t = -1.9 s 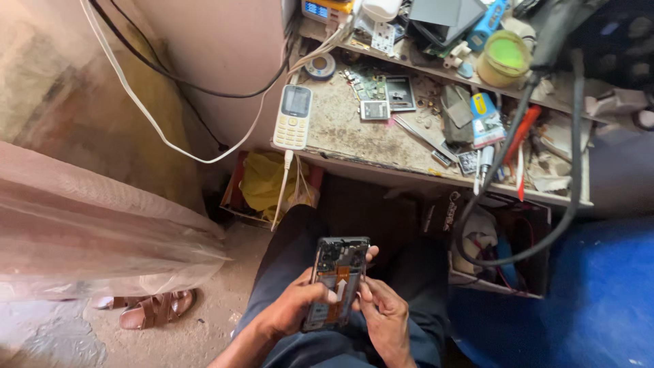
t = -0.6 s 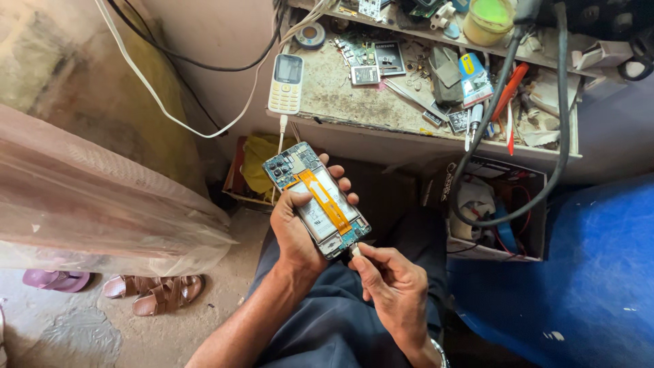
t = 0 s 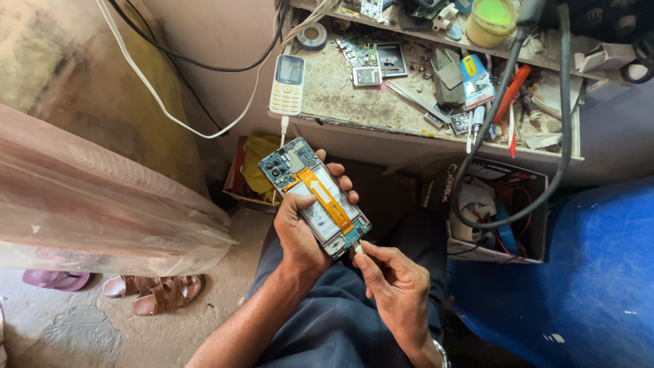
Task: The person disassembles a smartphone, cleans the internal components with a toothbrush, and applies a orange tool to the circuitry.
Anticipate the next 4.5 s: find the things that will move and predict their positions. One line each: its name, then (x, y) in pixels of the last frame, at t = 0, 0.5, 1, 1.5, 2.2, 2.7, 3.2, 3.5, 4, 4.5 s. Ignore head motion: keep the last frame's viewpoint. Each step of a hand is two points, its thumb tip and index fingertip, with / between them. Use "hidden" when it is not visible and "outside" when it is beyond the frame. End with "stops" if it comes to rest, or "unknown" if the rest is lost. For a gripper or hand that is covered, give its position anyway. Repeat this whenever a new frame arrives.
smartphone with back cover removed: (315, 198) (315, 195) (316, 195) (314, 196) (314, 197) (314, 197) (334, 177) (364, 160) (377, 141) (377, 132)
white charging cable: (359, 249) (360, 245) (361, 245) (361, 246) (359, 246) (359, 245) (362, 247) (364, 248) (373, 210) (368, 198)
left hand: (308, 197)/(321, 153) (310, 195)/(321, 149) (309, 195)/(320, 147) (307, 197)/(317, 150) (307, 198)/(317, 150) (311, 199)/(319, 150) (354, 182)/(343, 151) (365, 150)/(346, 127) (369, 115)/(370, 111) (373, 103)/(375, 101)
right hand: (360, 260)/(361, 245) (361, 255)/(363, 240) (362, 255)/(364, 240) (363, 255)/(363, 240) (360, 257)/(362, 240) (358, 254)/(360, 239) (355, 231)/(366, 197) (374, 204)/(374, 188) (385, 182)/(374, 181) (381, 171)/(369, 164)

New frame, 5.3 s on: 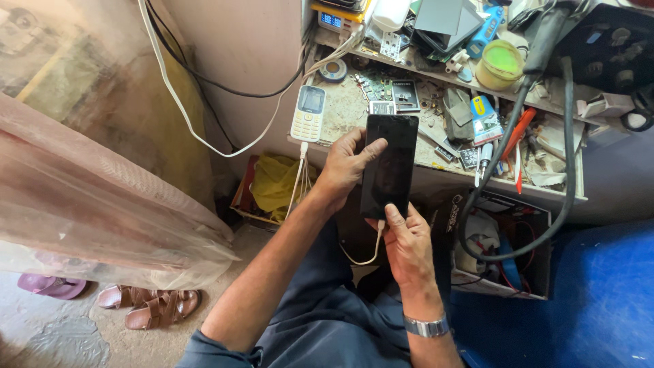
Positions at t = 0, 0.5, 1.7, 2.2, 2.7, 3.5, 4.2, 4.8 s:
smartphone with back cover removed: (389, 168) (376, 186) (360, 216) (359, 217) (360, 217) (377, 215) stops
white charging cable: (380, 230) hidden (359, 281) (360, 281) (360, 283) (364, 278) stops
left hand: (382, 143)/(386, 137) (398, 187)/(369, 147) (358, 220)/(373, 215) (360, 219)/(373, 217) (358, 221)/(379, 193) (379, 215)/(386, 207) stops
right hand: (391, 206)/(381, 194) (381, 222)/(395, 202) (370, 208)/(365, 192) (367, 211)/(364, 193) (366, 210)/(372, 192) (396, 194)/(398, 180) stops

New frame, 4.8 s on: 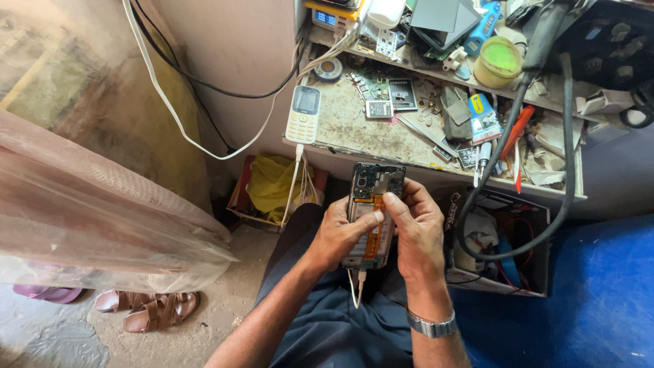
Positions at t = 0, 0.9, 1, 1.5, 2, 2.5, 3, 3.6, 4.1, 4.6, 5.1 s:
smartphone with back cover removed: (372, 216) (358, 207) (356, 209) (356, 209) (356, 210) (358, 209) (356, 210) (367, 220) stops
left hand: (379, 214)/(382, 206) (360, 188)/(363, 186) (360, 189)/(361, 186) (356, 189)/(359, 189) (355, 190)/(357, 189) (364, 192)/(363, 187) (363, 190)/(361, 189) (377, 206)/(378, 197) (376, 205)/(378, 198) (370, 211)/(376, 200) (366, 181)/(366, 190)
right hand: (390, 197)/(391, 181) (372, 237)/(366, 233) (370, 238)/(364, 233) (369, 238)/(364, 233) (367, 240)/(362, 235) (370, 240)/(363, 234) (368, 240)/(364, 234) (394, 194)/(389, 181) (397, 195)/(393, 187) (399, 191)/(397, 185) (388, 195)/(384, 189)

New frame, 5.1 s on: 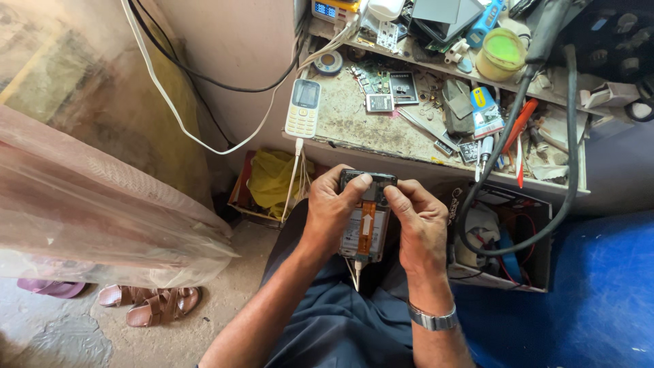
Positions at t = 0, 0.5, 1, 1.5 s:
left hand: (367, 177)/(367, 186) (375, 184)/(378, 178) (379, 193)/(382, 184) (373, 192)/(375, 186)
right hand: (390, 191)/(386, 185) (404, 186)/(400, 177) (405, 183)/(399, 176) (400, 189)/(389, 178)

